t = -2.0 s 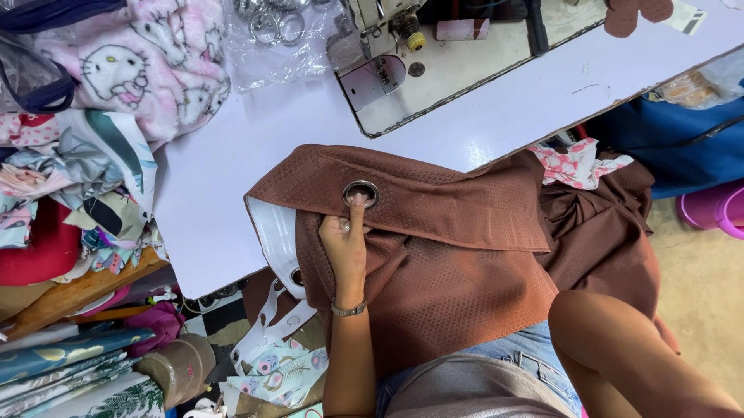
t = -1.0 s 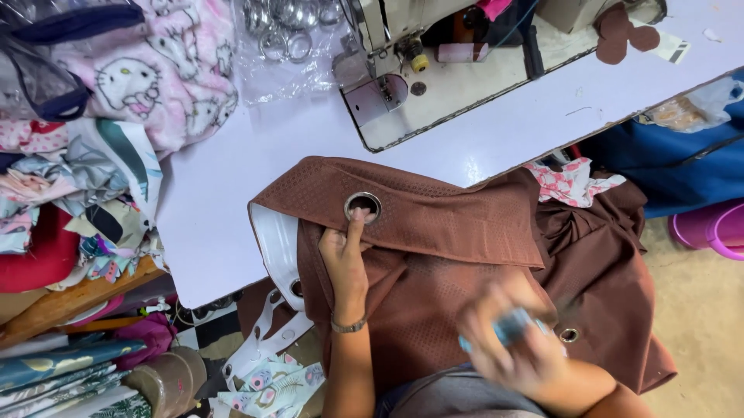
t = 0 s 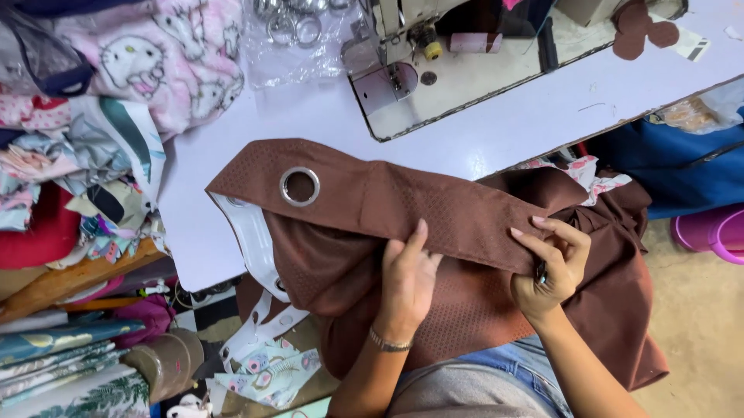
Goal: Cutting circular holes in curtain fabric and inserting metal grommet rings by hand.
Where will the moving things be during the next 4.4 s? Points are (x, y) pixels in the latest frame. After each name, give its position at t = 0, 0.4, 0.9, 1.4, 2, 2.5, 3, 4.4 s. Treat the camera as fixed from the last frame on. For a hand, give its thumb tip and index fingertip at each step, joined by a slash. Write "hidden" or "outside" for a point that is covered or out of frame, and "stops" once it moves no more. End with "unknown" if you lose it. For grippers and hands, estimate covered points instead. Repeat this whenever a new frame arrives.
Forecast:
blue thread snips: (542, 273) (510, 275) (468, 262) (470, 295) (465, 276) (455, 279) (454, 285) (463, 276)
left hand: (417, 222)/(417, 216) (405, 216)/(418, 218) (410, 229)/(423, 214) (417, 224)/(433, 221) (400, 231)/(419, 234) (393, 222)/(415, 220) (394, 224)/(415, 224) (421, 240)/(438, 240)
right hand: (521, 231)/(515, 230) (498, 258)/(492, 235) (479, 243)/(447, 257) (463, 279)/(453, 304) (451, 272)/(450, 294) (441, 277)/(444, 289) (438, 282)/(442, 298) (459, 258)/(447, 277)

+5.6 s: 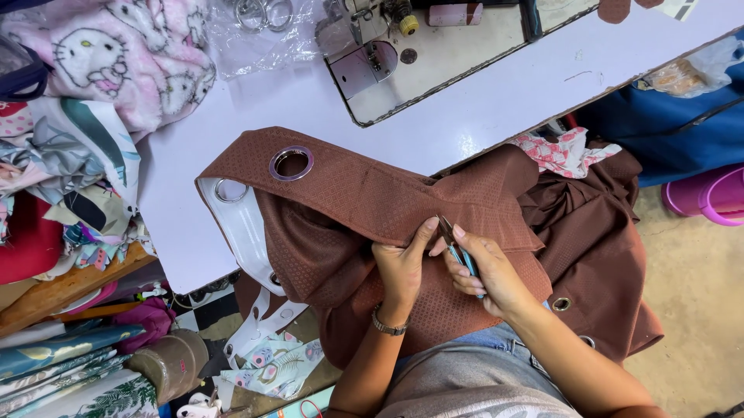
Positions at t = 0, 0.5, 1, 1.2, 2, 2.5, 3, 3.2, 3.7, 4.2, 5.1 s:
blue thread snips: (463, 255) (463, 255) (465, 249) (464, 248) (466, 243) (466, 243) (463, 237) stops
left hand: (433, 220)/(429, 224) (437, 218)/(430, 218) (440, 220)/(432, 220) (442, 222)/(431, 223) (437, 232)/(426, 223) (423, 232)/(427, 225) (419, 240)/(430, 243) stops
right hand: (452, 223)/(449, 252) (454, 221)/(454, 253) (455, 218)/(453, 250) (455, 218)/(453, 247) (457, 225)/(458, 251) (458, 223)/(459, 251) (460, 228)/(464, 257) stops

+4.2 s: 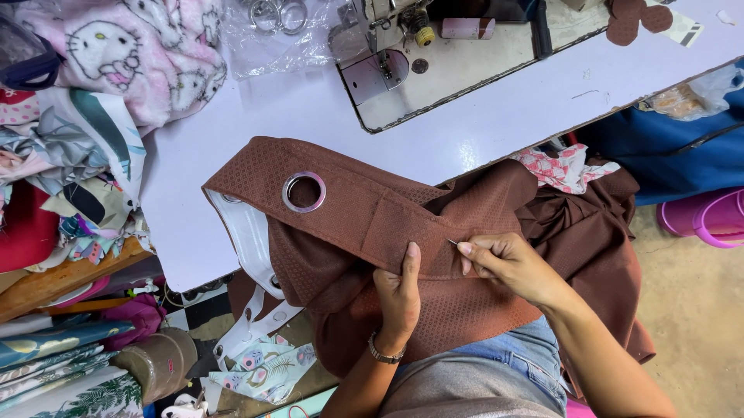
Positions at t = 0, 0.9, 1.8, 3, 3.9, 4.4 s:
blue thread snips: (464, 247) (464, 244) (476, 238) (480, 234) (467, 233) (465, 230)
left hand: (414, 254)/(425, 254) (418, 255)/(427, 255) (433, 247)/(430, 240) (435, 249)/(428, 241) stops
right hand: (462, 245)/(467, 274) (457, 242)/(470, 272) (459, 246)/(474, 266) (457, 243)/(480, 256) (446, 254)/(481, 243) (444, 252)/(471, 240)

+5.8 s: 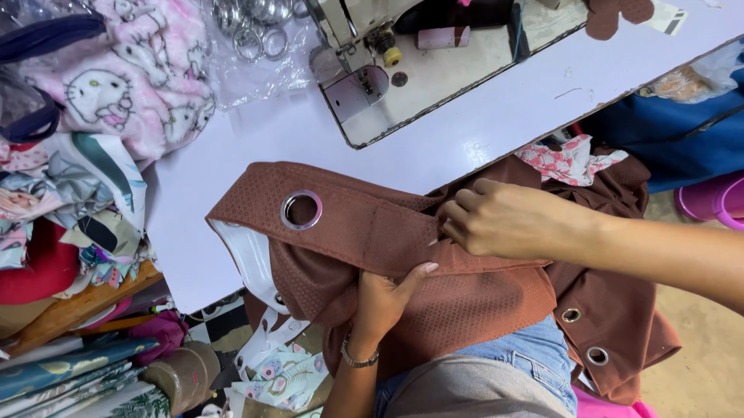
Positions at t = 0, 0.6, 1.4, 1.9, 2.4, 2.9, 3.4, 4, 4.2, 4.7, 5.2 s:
blue thread snips: (443, 231) (439, 235) (435, 240) (426, 240) (427, 243) (432, 243) (444, 241) (458, 238) (459, 239) (460, 248) (460, 251)
left hand: (439, 265)/(422, 239) (421, 263)/(412, 239) (408, 259)/(404, 230) (391, 265)/(396, 245) (389, 258)/(397, 238) (388, 260)/(399, 244) (390, 260)/(404, 247) (393, 260)/(412, 253) (393, 259)/(413, 254) (394, 251)/(415, 240) (395, 252)/(420, 260)
right hand: (458, 229)/(472, 225) (460, 218)/(473, 222) (448, 225)/(464, 222) (449, 221)/(465, 223) (455, 227)/(473, 232) (452, 232)/(468, 230) (450, 245)/(472, 226) (452, 243)/(476, 226) (455, 246)/(479, 228) (451, 256)/(474, 240) (448, 262)/(477, 246)

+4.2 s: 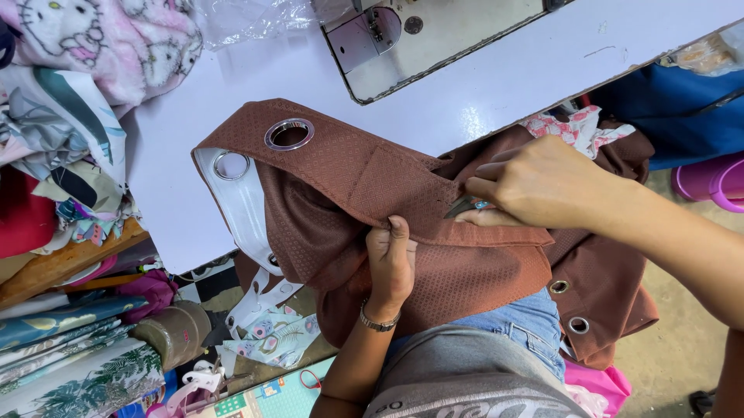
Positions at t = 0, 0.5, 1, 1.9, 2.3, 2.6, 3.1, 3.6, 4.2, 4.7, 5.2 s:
brown grommet curtain: (421, 214) (422, 216) (424, 216) (420, 214) (422, 214) (428, 211) (436, 211) (439, 212) (447, 225) stops
blue thread snips: (471, 206) (471, 215) (470, 219) (474, 224) (466, 230) (470, 231) (471, 234) (483, 233) (488, 237) stops
left hand: (394, 225)/(415, 220) (397, 217)/(419, 206) (398, 217)/(423, 227) (392, 217)/(416, 223) (398, 209)/(418, 235) (404, 201)/(432, 220) (419, 209)/(434, 194) (427, 188)/(432, 169) (419, 209)/(414, 183) (445, 219)/(424, 197) (444, 220)/(436, 201)
right hand: (466, 213)/(493, 195) (462, 223)/(486, 207) (457, 229)/(488, 214) (456, 236)/(474, 232) (446, 230)/(455, 238) (450, 228)/(457, 242) (451, 228)/(454, 242) (464, 225)/(467, 240) (471, 227)/(475, 245) stops

